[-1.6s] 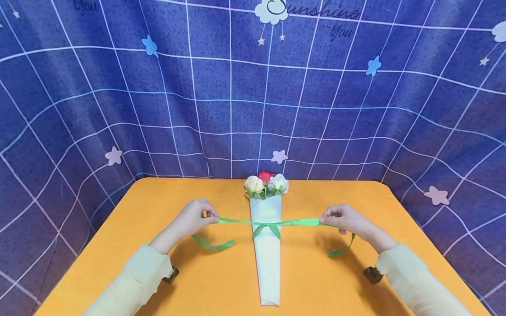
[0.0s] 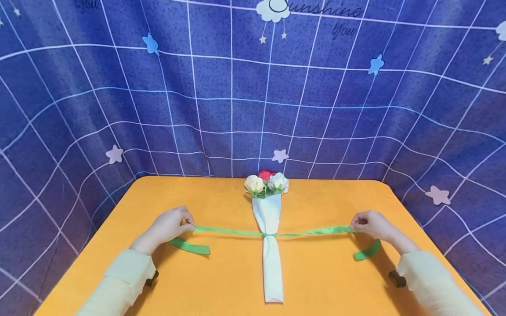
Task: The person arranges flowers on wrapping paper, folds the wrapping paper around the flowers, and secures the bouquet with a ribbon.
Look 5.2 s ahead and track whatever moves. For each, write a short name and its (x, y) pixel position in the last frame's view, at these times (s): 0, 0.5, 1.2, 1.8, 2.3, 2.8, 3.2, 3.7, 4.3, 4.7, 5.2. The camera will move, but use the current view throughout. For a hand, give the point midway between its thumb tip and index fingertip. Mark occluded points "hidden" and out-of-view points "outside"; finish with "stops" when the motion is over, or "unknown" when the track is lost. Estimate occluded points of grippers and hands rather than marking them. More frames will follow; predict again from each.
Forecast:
green satin ribbon: (269, 234) (269, 235) (269, 234) (269, 234) (270, 235) (273, 233) (274, 227) (268, 213) (268, 225) stops
left hand: (189, 228) (224, 228) (234, 233) (235, 231) (245, 225) (252, 225) (254, 223) (254, 222) (257, 222) (260, 218) (261, 216)
right hand: (345, 228) (311, 228) (293, 241) (297, 234) (295, 223) (288, 201) (280, 181) (258, 167) (247, 188) (262, 204) (265, 214)

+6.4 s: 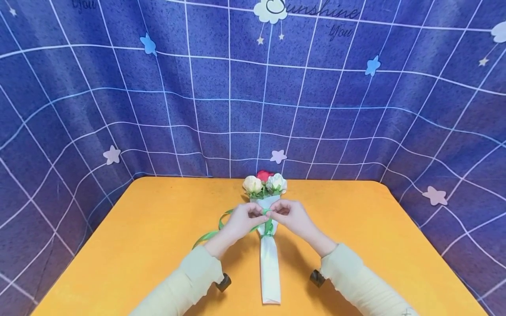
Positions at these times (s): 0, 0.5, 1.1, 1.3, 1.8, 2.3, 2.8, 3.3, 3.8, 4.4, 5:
green satin ribbon: (267, 226) (262, 228) (256, 232) (257, 231) (256, 231) (256, 231) (257, 232) (270, 234) (266, 237) stops
left hand: (261, 217) (247, 246) (227, 218) (226, 212) (222, 210) (219, 194) (230, 199) (263, 227) (264, 216) (261, 212) (259, 212)
right hand: (263, 212) (267, 209) (268, 210) (268, 210) (267, 210) (267, 210) (268, 208) (268, 206) (267, 206) (268, 215) (281, 247)

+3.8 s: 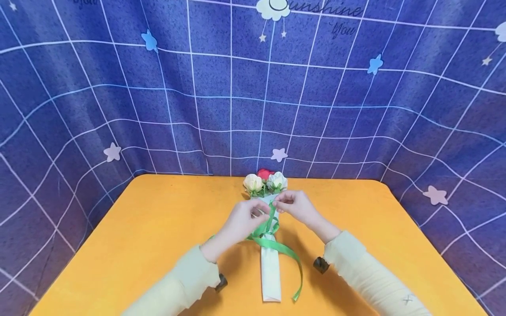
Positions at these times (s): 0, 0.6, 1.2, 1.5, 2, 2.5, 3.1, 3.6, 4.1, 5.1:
right hand: (268, 204) (269, 214) (282, 245) (298, 237) (311, 227) (277, 229) (264, 222) (264, 229) (265, 231) (273, 223)

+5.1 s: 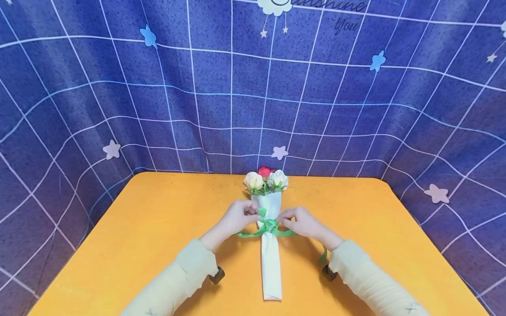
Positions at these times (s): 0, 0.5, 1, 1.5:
left hand: (255, 216) (250, 218) (248, 219) (242, 218)
right hand: (273, 221) (281, 231) (289, 231) (297, 227)

